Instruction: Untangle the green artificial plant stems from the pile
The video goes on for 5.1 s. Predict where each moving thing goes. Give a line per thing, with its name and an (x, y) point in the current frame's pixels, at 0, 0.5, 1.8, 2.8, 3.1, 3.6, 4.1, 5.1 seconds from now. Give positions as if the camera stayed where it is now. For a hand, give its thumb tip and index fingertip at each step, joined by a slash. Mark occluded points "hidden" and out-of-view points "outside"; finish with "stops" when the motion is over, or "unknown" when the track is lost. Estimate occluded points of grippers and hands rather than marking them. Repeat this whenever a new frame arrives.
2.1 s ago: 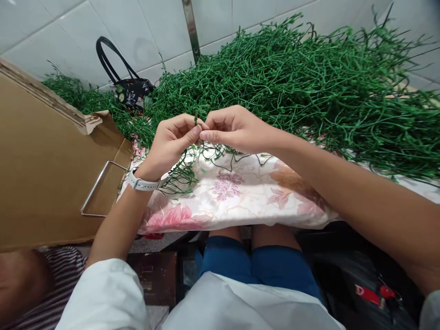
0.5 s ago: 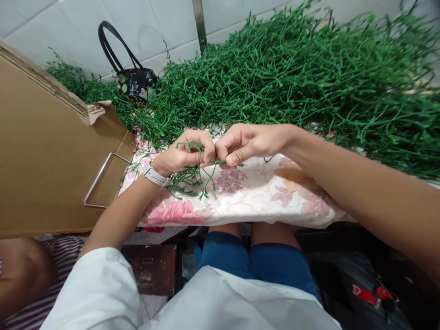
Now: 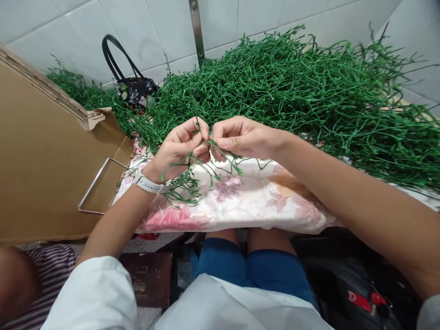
tangled bunch of green plant stems: (191, 167) (183, 165) (184, 165) (201, 153) (198, 156) (195, 155) (198, 156) (197, 159)
left hand: (214, 137)/(200, 140) (199, 110)/(192, 117) (205, 125)/(191, 124) (200, 128)/(200, 119) (205, 126)/(202, 114) (203, 123)/(195, 123) (212, 133)/(203, 131) (208, 130)/(201, 132)
right hand: (221, 147)/(223, 151) (215, 106)/(225, 108) (204, 146)/(203, 143) (215, 109)/(227, 113) (213, 123)/(223, 123) (210, 124)/(222, 123) (204, 139)/(212, 137) (202, 126)/(215, 137)

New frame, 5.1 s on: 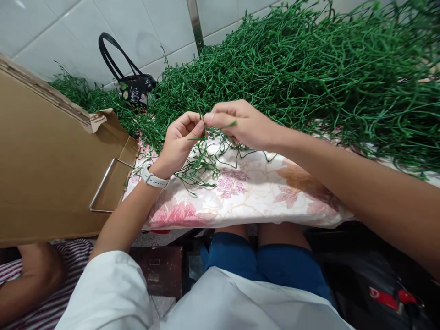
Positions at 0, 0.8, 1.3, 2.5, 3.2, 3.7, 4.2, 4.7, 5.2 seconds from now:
tangled bunch of green plant stems: (198, 156) (197, 159) (197, 161) (206, 147) (207, 148) (207, 163) (204, 148) (201, 155) (193, 147)
green artificial plant stem: (220, 126) (259, 72) hidden hidden hidden hidden hidden hidden hidden
left hand: (207, 124)/(200, 127) (206, 118)/(197, 124) (211, 125)/(207, 122) (211, 124)/(207, 126) (219, 138)/(207, 146) (219, 163)/(206, 168) (214, 132)/(202, 139) (213, 139)/(201, 151) (199, 132)/(193, 139)
right hand: (200, 120)/(215, 131) (225, 76)/(243, 83) unknown

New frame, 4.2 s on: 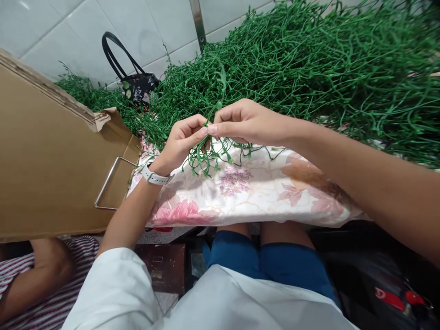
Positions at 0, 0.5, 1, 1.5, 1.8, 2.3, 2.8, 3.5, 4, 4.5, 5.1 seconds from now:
tangled bunch of green plant stems: (208, 145) (205, 152) (197, 145) (205, 139) (207, 141) (210, 153) (207, 162) (204, 150) (204, 158) (199, 166) (195, 156)
green artificial plant stem: hidden hidden hidden hidden hidden hidden hidden hidden (234, 137) (235, 152) (266, 97)
left hand: (218, 128)/(206, 136) (217, 135)/(205, 148) (203, 129)/(196, 137) (209, 124)/(201, 123) (213, 129)/(204, 127) (220, 154)/(207, 151) (214, 164)/(199, 162) (216, 120)/(210, 130) (222, 145)/(209, 156) (219, 153)/(196, 163) (215, 132)/(196, 145)
right hand: (203, 135)/(229, 136) (212, 139)/(231, 147) (215, 130)/(242, 130) (212, 117)/(223, 120) (208, 138)/(221, 136) (218, 152)/(228, 153) (222, 161)/(234, 157) (209, 120)/(229, 125) (211, 134)/(230, 142) (216, 145)/(230, 144) (233, 102)/(250, 109)

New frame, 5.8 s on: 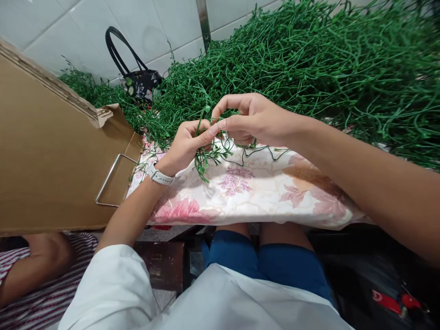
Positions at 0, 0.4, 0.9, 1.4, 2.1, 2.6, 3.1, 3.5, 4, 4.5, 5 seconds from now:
tangled bunch of green plant stems: (206, 150) (211, 148) (210, 149) (212, 147) (211, 145) (214, 136) (208, 132) (216, 135) (216, 144) stops
green artificial plant stem: (232, 119) (235, 116) outside hidden hidden hidden hidden hidden hidden hidden hidden
left hand: (228, 128)/(209, 144) (226, 136)/(211, 151) (223, 124)/(224, 132) (223, 134)/(233, 125) (211, 113)/(222, 108) (216, 122)/(219, 113) (207, 112)/(211, 102) (215, 118)/(214, 114) (223, 121)/(208, 137) (215, 110)/(206, 133) (211, 111)/(213, 133)
right hand: (213, 128)/(218, 122) (217, 127)/(220, 127) (312, 5)/(322, 2) (311, 17)/outside (217, 128)/(214, 132) (218, 124)/(219, 127) (219, 121)/(232, 127) (218, 124)/(221, 126) (225, 134)/(227, 137) (217, 130)/(227, 134) (210, 122)/(223, 128)

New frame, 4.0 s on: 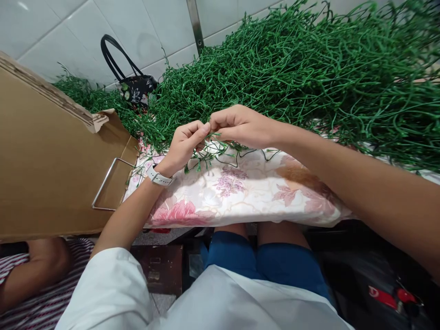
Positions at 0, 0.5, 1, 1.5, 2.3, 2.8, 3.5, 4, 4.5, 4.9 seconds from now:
tangled bunch of green plant stems: (210, 147) (208, 147) (208, 147) (166, 128) (201, 141) (199, 146) (181, 136) (204, 142) (205, 144) (209, 144)
green artificial plant stem: hidden hidden hidden hidden (235, 124) (231, 130) (243, 128) hidden hidden hidden
left hand: (214, 125)/(202, 140) (207, 114)/(200, 137) (204, 115)/(206, 136) (163, 102)/(164, 119) (204, 112)/(200, 125) (207, 117)/(199, 134) (183, 99)/(181, 121) (208, 123)/(203, 131) (215, 127)/(204, 133) (209, 131)/(211, 127)
right hand: (218, 136)/(220, 140) (210, 134)/(219, 137) (203, 125)/(215, 131) (200, 135)/(210, 139) (198, 129)/(208, 129) (202, 140)/(213, 138) (210, 123)/(220, 124) unknown

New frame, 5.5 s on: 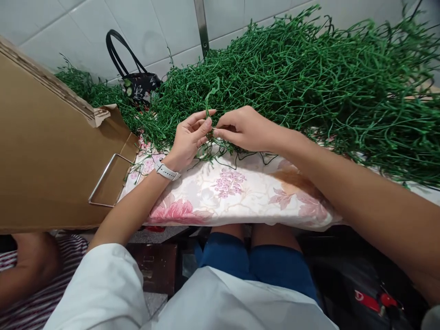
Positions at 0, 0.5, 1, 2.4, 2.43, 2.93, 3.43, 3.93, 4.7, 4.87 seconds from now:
tangled bunch of green plant stems: (208, 138) (217, 130) (217, 135) (214, 140) (213, 140) (214, 139) (218, 133) (218, 134) (217, 143) (213, 147)
green artificial plant stem: hidden hidden hidden (225, 122) (225, 122) (240, 110) (324, 32) hidden hidden hidden
left hand: (214, 118)/(212, 111) (223, 111)/(218, 113) (219, 123)/(215, 116) (220, 125)/(219, 117) (220, 125)/(219, 117) (216, 126)/(215, 113) (218, 128)/(219, 110) (217, 126)/(216, 112) (225, 139)/(215, 142) (221, 145)/(214, 146)
right hand: (214, 134)/(225, 138) (220, 115)/(226, 121) (220, 122)/(222, 127) (209, 136)/(224, 140) (209, 136)/(224, 141) (218, 100)/(237, 111) (300, 58)/(309, 31) (228, 99)/(245, 105) (220, 136)/(224, 137) (219, 136)/(227, 137)

